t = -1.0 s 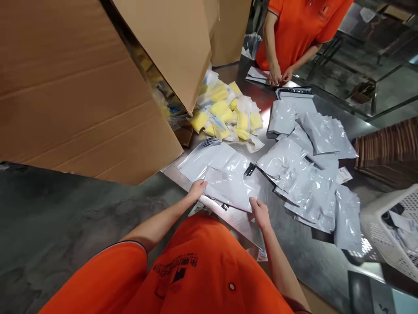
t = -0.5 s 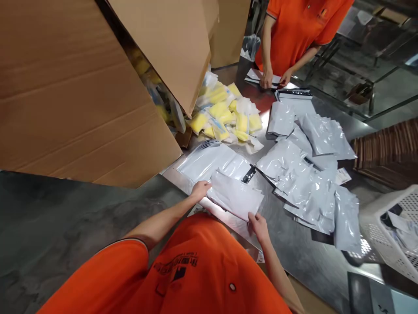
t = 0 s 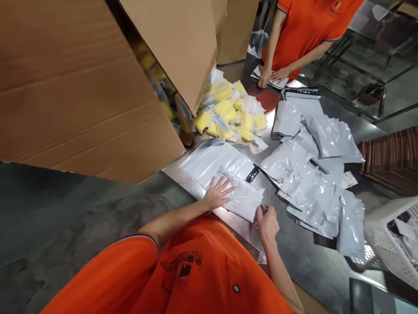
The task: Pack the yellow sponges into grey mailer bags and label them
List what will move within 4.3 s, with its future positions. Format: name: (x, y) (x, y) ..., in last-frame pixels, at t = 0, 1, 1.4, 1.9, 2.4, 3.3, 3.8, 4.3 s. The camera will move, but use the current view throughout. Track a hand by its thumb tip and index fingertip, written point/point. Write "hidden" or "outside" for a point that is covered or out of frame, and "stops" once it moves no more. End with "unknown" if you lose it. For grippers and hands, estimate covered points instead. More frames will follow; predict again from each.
grey mailer bag: (240, 195) (238, 196) (235, 195) (235, 193) (237, 193) (241, 189) (254, 183) (254, 185)
left hand: (230, 199)/(236, 187) (222, 187)/(225, 184) (228, 188)/(231, 181) (232, 175)/(235, 173) (237, 167)/(237, 171) (248, 179)/(248, 172) (249, 192)/(253, 176) (262, 192)/(268, 181)
right hand: (257, 204)/(259, 206) (226, 181)/(225, 181) (233, 172)/(232, 173) (240, 168)/(238, 172) (240, 168)/(238, 168) unknown

